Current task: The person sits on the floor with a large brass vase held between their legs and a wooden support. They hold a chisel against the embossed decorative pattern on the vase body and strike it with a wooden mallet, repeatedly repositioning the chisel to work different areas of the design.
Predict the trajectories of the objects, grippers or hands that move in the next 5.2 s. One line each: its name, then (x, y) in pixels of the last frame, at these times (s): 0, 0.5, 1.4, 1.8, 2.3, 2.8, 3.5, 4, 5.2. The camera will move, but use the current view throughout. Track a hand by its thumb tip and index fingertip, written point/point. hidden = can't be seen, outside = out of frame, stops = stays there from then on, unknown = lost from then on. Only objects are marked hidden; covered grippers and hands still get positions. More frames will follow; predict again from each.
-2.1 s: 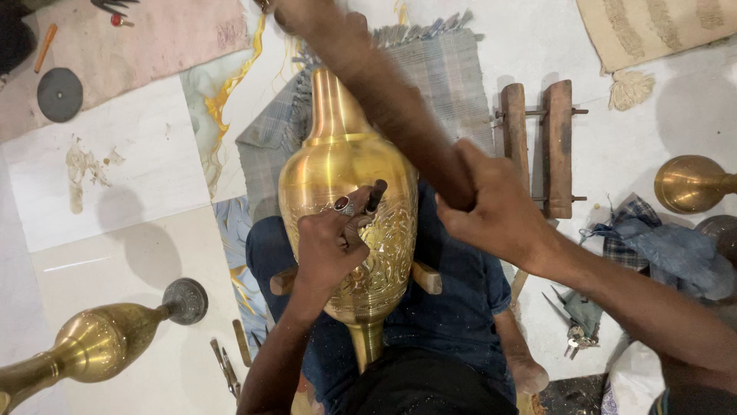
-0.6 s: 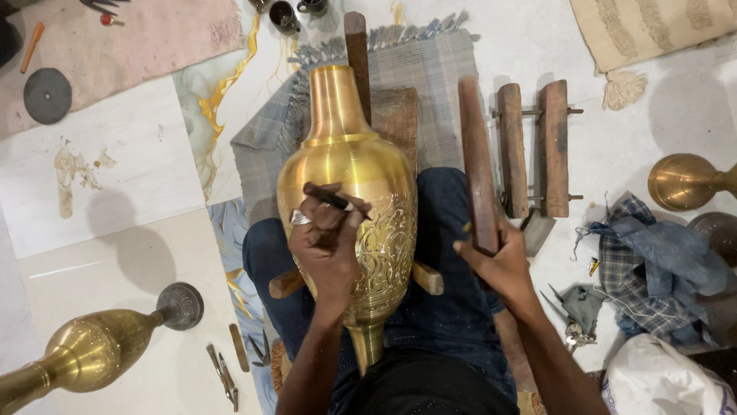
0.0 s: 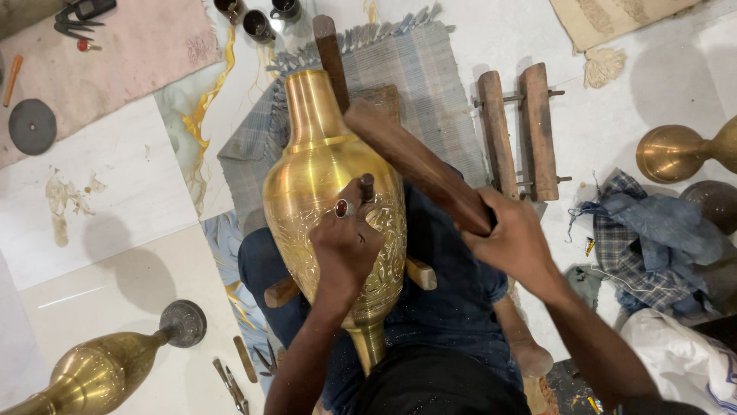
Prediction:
long wooden mallet stick: (420, 168) (349, 113) (355, 180) (329, 141) (334, 141) (364, 146) (471, 205) (483, 194) (516, 223)
small dark metal chisel: (365, 193) (363, 192) (361, 209) (362, 194) (362, 190) (333, 198) (257, 288) (276, 241) (428, 196)
left hand: (358, 219)/(355, 177) (354, 216)/(356, 181) (358, 217)/(361, 196) (362, 220)/(353, 183) (362, 218)/(355, 178) (339, 203)/(342, 191) (269, 276)/(251, 276) (299, 244)/(282, 228) (403, 210)/(424, 182)
right hand: (465, 232)/(464, 205) (459, 198)/(462, 170) (466, 202)/(453, 177) (445, 202)/(450, 176) (447, 194)/(448, 167) (462, 196)/(450, 172) (462, 251)/(465, 245) (464, 245)/(468, 241) (486, 286)/(494, 277)

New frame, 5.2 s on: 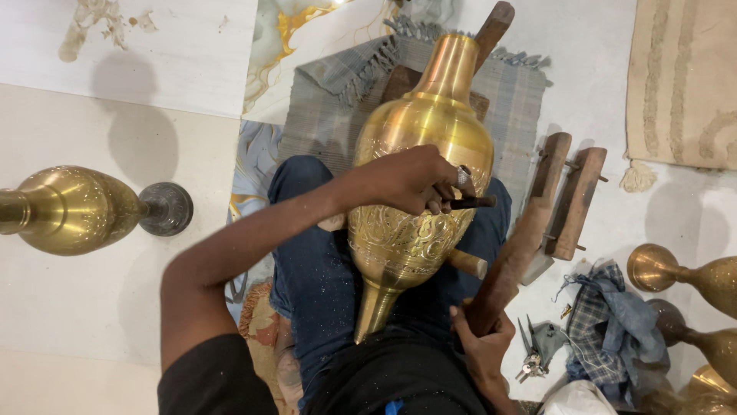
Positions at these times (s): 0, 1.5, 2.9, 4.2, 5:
long wooden mallet stick: (508, 267) (549, 317) (586, 323) (578, 302) (581, 266)
small dark metal chisel: (468, 204) (470, 255) (474, 257) (474, 243) (470, 236)
left hand: (438, 205)/(471, 191) (444, 230)/(453, 234) (448, 231)/(452, 226) (446, 223)/(453, 218) (435, 219)/(463, 223)
right hand: (456, 309)/(465, 304) (481, 301)/(485, 304) (487, 301)/(501, 303) (495, 299)/(511, 299) (492, 288)/(506, 287)

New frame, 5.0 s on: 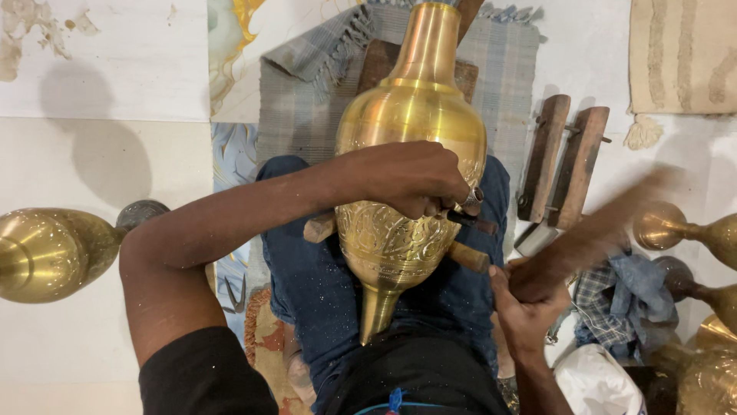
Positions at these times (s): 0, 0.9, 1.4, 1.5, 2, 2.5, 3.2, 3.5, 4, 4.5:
long wooden mallet stick: (587, 237) (599, 223) (555, 203) (501, 194) (553, 189) (584, 157) (519, 124) (485, 135) (450, 125) (484, 96)
small dark metal chisel: (470, 221) (456, 214) (447, 209) (444, 207) (437, 199) (431, 190) (432, 177) (428, 167) (426, 161) (425, 159)
left hand: (431, 207)/(461, 208) (414, 203)/(424, 203) (407, 205)/(435, 202) (403, 205)/(427, 200) (393, 207)/(429, 190) (392, 207)/(433, 175) (390, 186)/(424, 165) (392, 181)/(427, 157) (392, 179)/(407, 165) (392, 180)/(408, 160)
right hand: (496, 268)/(511, 266) (500, 259)/(510, 257) (492, 258)/(511, 248) (491, 256)/(507, 247) (498, 234)/(520, 225) (501, 222)/(518, 218) (506, 209)/(524, 190) (509, 209)/(532, 197) (513, 205)/(523, 186) (502, 192)/(512, 170)

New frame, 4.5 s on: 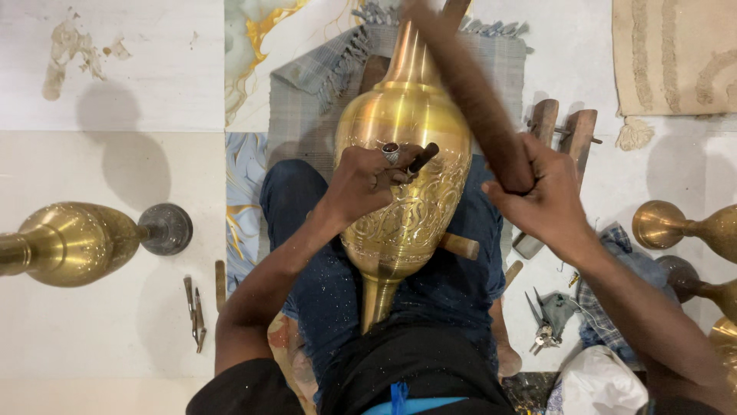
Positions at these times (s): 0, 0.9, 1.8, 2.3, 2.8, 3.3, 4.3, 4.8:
long wooden mallet stick: (472, 98) (448, 88) (423, 123) (465, 75) (431, 125) (430, 131) (458, 129) (501, 111)
left hand: (391, 181)/(405, 162) (393, 173)/(409, 160) (392, 167)/(414, 144) (391, 169)/(411, 152) (393, 180)/(414, 148) (393, 175)/(422, 143) (401, 169)/(432, 148) (389, 178)/(425, 149)
right hand: (493, 187)/(502, 166) (494, 177)/(508, 160) (500, 187)/(497, 167) (486, 178)/(493, 152) (510, 192)/(509, 176) (507, 194)/(512, 174) (530, 196)/(526, 172) (490, 188)/(503, 173)

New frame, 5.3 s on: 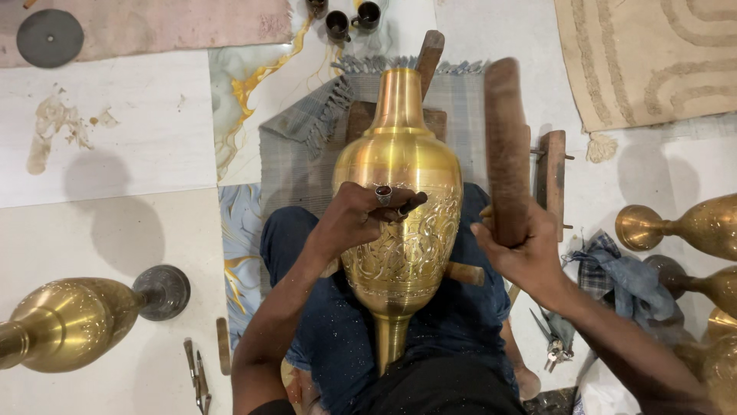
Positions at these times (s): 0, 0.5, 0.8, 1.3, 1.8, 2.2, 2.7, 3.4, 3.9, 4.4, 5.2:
long wooden mallet stick: (507, 153) (448, 200) (470, 227) (492, 278) (497, 260) (495, 255) (485, 256) (475, 255) (482, 249) (510, 248) (538, 228)
small dark metal chisel: (410, 205) (408, 212) (345, 224) (256, 241) (324, 182) (444, 162) (412, 164) (381, 145) (410, 149) (438, 190) (469, 204)
left hand: (379, 216)/(416, 188) (385, 220)/(419, 196) (382, 206)/(412, 189) (275, 230)/(258, 220) (334, 203)/(327, 172) (435, 190)/(441, 150) (413, 192)/(415, 159) (391, 172)/(391, 142) (409, 178)/(411, 144) (408, 201)/(436, 180) (433, 220)/(463, 193)
right hand: (482, 224)/(497, 211) (495, 253)/(503, 229) (513, 282)/(524, 268) (461, 306)/(466, 299) (467, 287)/(465, 286) (464, 283)/(460, 286) (454, 284)/(451, 289) (446, 284)/(444, 291) (452, 281)/(451, 285) (485, 300)/(493, 287) (493, 302)/(505, 288)

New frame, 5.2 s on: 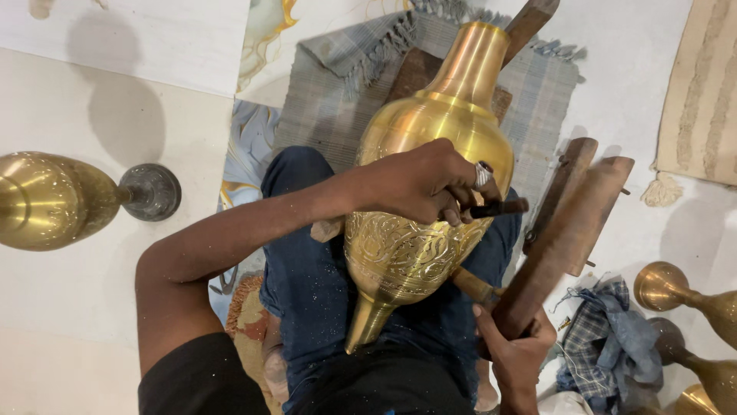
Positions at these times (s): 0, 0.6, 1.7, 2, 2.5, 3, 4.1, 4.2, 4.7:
long wooden mallet stick: (555, 254) (580, 246) (465, 141) (431, 146) (427, 120) (430, 176) (452, 154) (449, 176) (470, 147)
small dark metal chisel: (495, 209) (498, 217) (432, 198) (430, 198) (432, 198) (427, 207) (436, 204) (432, 208) (443, 204)
left hand: (450, 211)/(493, 194) (447, 221)/(500, 201) (409, 213)/(434, 179) (409, 218)/(429, 182) (410, 222)/(429, 181) (408, 238)/(427, 190) (404, 238)/(422, 197) (406, 239)/(417, 206) (401, 233)/(417, 207)
right hand: (478, 309)/(495, 300) (492, 300)/(512, 292) (529, 243)/(531, 197) (531, 237)/(537, 209) (534, 233)/(536, 216) (525, 232)/(533, 212) (521, 245)/(538, 226) (526, 250)/(535, 228) (542, 261)/(545, 240)

